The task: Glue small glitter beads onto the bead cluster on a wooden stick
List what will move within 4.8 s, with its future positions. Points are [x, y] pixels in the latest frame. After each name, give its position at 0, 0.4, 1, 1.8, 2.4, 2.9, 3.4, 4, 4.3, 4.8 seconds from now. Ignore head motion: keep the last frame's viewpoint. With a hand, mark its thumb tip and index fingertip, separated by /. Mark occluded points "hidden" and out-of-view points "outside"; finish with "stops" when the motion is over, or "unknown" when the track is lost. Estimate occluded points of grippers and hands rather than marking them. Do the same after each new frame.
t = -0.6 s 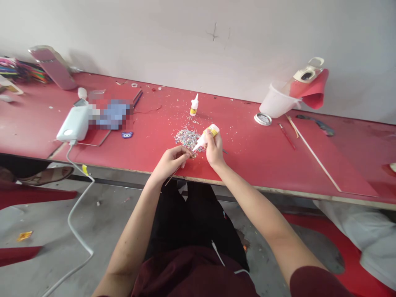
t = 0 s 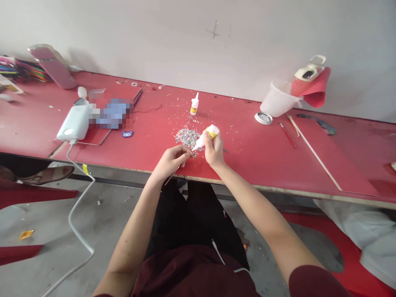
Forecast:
white glue bottle with yellow label: [207, 136] [204, 140] [205, 144] [202, 145] [207, 145] [207, 144] [205, 145] [208, 143] [208, 143] [214, 140]
right hand: [206, 132]/[204, 137] [196, 141]/[200, 138] [198, 144]/[200, 140] [192, 148]/[197, 142] [198, 147]/[201, 142] [199, 146]/[201, 142] [198, 147]/[201, 142] [200, 145]/[201, 140] [201, 144]/[203, 140] [210, 142]/[210, 133]

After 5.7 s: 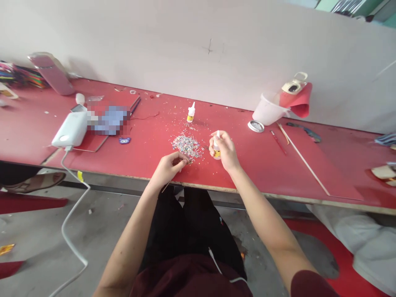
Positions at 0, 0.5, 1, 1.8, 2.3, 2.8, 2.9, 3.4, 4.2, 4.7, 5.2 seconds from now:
white glue bottle with yellow label: [217, 146] hidden hidden [208, 165] [217, 162] [212, 171] [211, 172] [211, 163] [208, 163] [216, 158] [213, 159]
right hand: [214, 138]/[213, 137] [204, 150]/[202, 150] [198, 157]/[196, 159] [196, 161]/[196, 163] [206, 154]/[207, 148] [213, 158]/[203, 170] [216, 158]/[204, 172] [202, 157]/[196, 162] [201, 166]/[202, 156] [217, 153]/[211, 156] [209, 156]/[211, 159]

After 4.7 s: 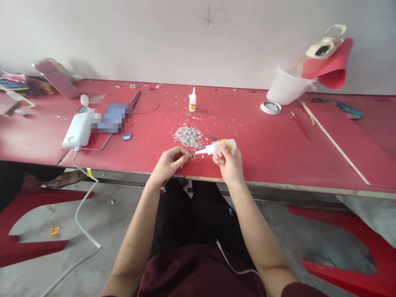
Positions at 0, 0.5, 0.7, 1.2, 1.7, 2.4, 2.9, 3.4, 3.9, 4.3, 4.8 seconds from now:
white glue bottle with yellow label: [218, 148] [215, 149] [213, 150] [212, 151] [212, 151] [211, 151] [214, 150] stops
right hand: [219, 143]/[214, 147] [210, 146]/[213, 149] [207, 148]/[210, 150] [206, 148]/[209, 150] [207, 149]/[209, 150] [207, 148]/[209, 149] [211, 146]/[211, 149] [212, 146]/[213, 149] stops

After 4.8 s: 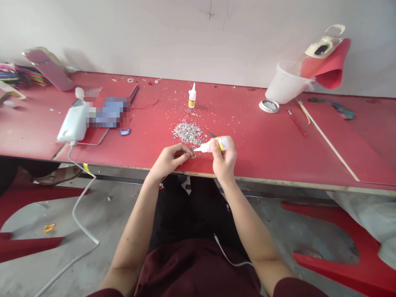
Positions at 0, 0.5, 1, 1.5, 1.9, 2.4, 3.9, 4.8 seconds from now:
white glue bottle with yellow label: [213, 145] [213, 145] [212, 145] [210, 148] [209, 150] [211, 148] [208, 154] [214, 153]
right hand: [214, 141]/[214, 145] [213, 141]/[213, 145] [212, 141]/[212, 145] [204, 146]/[207, 146] [203, 148]/[207, 147] [208, 146]/[209, 146] [201, 152]/[206, 149] [209, 151]/[212, 146]

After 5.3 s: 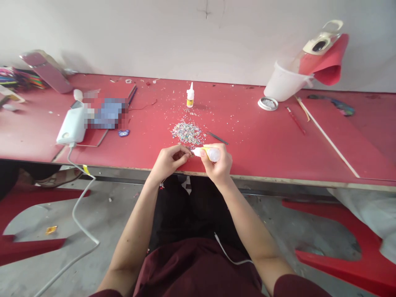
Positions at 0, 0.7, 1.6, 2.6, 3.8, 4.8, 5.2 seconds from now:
white glue bottle with yellow label: [207, 153] [212, 153] [211, 154] [208, 159] stops
wooden stick with bead cluster: [175, 168] [175, 168] [175, 168] [185, 154] stops
right hand: [200, 151]/[205, 148] [207, 150]/[210, 147] [205, 153]/[210, 148] [202, 157]/[207, 151] [199, 159]/[205, 153] stops

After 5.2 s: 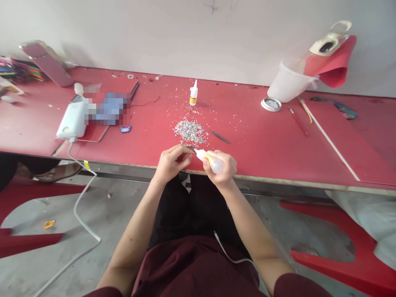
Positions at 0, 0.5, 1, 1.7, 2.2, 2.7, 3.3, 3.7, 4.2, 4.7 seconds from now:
white glue bottle with yellow label: [210, 160] [210, 161] [210, 161] [211, 162] [229, 156] [228, 151] [234, 114] [225, 125] stops
wooden stick with bead cluster: [189, 151] [189, 151] [189, 151] [189, 151] [185, 154] [174, 165] stops
dark metal tweezers: [220, 137] [220, 137] [220, 137] [220, 137] [220, 137] [220, 137] [220, 137] [220, 137] [218, 132] [204, 148]
left hand: [189, 156]/[193, 156] [189, 156]/[193, 156] [189, 156]/[193, 156] [190, 156]/[194, 157] [189, 153]/[192, 154] [188, 149]/[188, 152] [188, 148]/[188, 151] stops
right hand: [203, 159]/[209, 153] [202, 159]/[209, 152] [202, 159]/[209, 152] [203, 160]/[209, 154] [233, 153]/[229, 150] [228, 150]/[225, 139] [235, 120]/[238, 113] [218, 134]/[220, 135] [218, 134]/[217, 133] [203, 149]/[200, 149]

